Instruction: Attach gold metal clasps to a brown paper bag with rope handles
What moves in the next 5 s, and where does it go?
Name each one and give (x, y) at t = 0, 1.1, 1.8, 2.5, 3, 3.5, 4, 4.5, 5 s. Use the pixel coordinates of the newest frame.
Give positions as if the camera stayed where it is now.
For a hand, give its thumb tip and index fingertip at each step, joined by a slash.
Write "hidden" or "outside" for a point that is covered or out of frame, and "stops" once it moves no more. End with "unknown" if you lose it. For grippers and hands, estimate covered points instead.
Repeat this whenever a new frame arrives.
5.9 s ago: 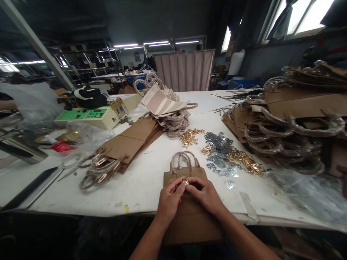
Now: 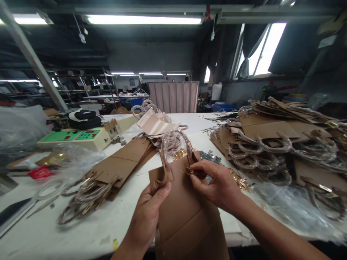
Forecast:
brown bag with rope handles: (187, 209) (200, 214) (203, 214) (205, 224) (208, 230) (210, 234) (211, 236) (209, 233) (210, 229)
gold metal clasp: (189, 171) (199, 174) (200, 174) hidden hidden hidden hidden hidden hidden
left hand: (169, 185)/(170, 171) (182, 187)/(186, 174) (183, 185)/(186, 173) (186, 195)/(191, 184) (189, 197)/(194, 186) (189, 200)/(195, 195) (190, 200)/(195, 192) (187, 198)/(192, 191) (196, 215)/(200, 198)
right hand: (194, 177)/(190, 172) (202, 176)/(195, 175) (205, 176)/(197, 173) (202, 187)/(197, 180) (202, 189)/(196, 185) (205, 191)/(202, 194) (211, 193)/(203, 193) (207, 189)/(201, 189) (204, 187)/(198, 184)

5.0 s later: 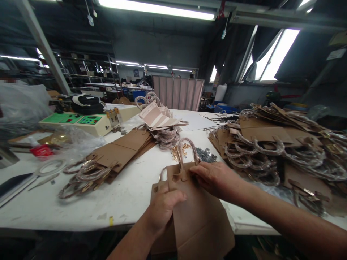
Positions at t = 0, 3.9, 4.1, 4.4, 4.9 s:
brown bag with rope handles: (200, 209) hidden (185, 211) (186, 209) (186, 216)
right hand: (198, 176)/(192, 173) (238, 183)/(242, 176) (236, 180)/(235, 175) (234, 193)/(232, 183) (237, 197)/(236, 197)

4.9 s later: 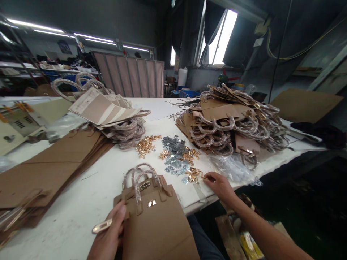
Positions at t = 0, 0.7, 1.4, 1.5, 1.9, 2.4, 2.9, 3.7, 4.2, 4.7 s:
brown bag with rope handles: (157, 225) (150, 242) (144, 252) (143, 254) (142, 256) (142, 258) (142, 259) (141, 256) (143, 236) (151, 226)
gold metal clasp: (152, 203) (141, 200) (138, 208) (137, 209) (136, 210) hidden hidden (136, 207) (139, 200) (140, 197)
gold metal clasp: (203, 178) (173, 194) (127, 219) (126, 221) (123, 222) (121, 222) (119, 224) (119, 221) (121, 212) (133, 198)
left hand: (125, 205)/(126, 200) (114, 211)/(115, 205) (114, 222)/(118, 217) (114, 223)/(117, 219) (115, 224)/(116, 223) (116, 224)/(119, 224) (115, 226)/(119, 224) (114, 223)/(119, 220) (113, 212)/(114, 209) (126, 211)/(119, 204)
right hand: (205, 179)/(204, 179) (132, 220)/(131, 212) (128, 225)/(129, 223) (128, 225)/(129, 224) (125, 227)/(127, 228) (123, 227)/(122, 226) (123, 227)/(120, 229) (123, 223)/(118, 223) (147, 213)/(143, 206) (204, 177)/(204, 173)

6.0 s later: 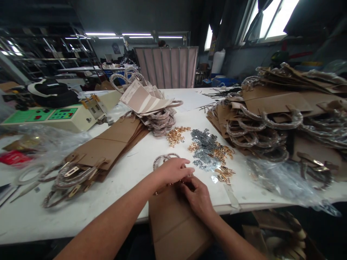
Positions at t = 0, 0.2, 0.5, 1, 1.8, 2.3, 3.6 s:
brown bag with rope handles: (176, 219) (176, 220) (178, 218) (180, 219) (183, 229) stops
gold metal clasp: hidden hidden (187, 175) (188, 176) (188, 181) stops
left hand: (192, 169)/(193, 169) (186, 158)/(190, 173) (176, 176)/(175, 174) (179, 181)/(176, 174) (183, 182)/(181, 177) (184, 184)/(184, 183) (184, 185)/(181, 190)
right hand: (183, 184)/(181, 184) (180, 188)/(177, 188) (187, 176)/(187, 177) (190, 180)/(187, 173) (193, 186)/(188, 179) (196, 188)/(191, 187) (193, 184)/(190, 183)

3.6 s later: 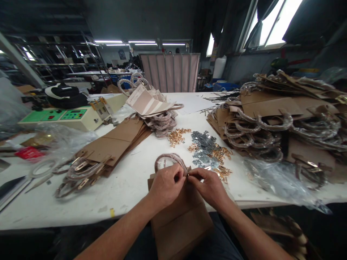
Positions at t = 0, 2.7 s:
brown bag with rope handles: (181, 217) (164, 185)
left hand: (182, 178)/(179, 181) (150, 183)/(149, 176)
right hand: (191, 178)/(188, 177) (171, 182)/(167, 171)

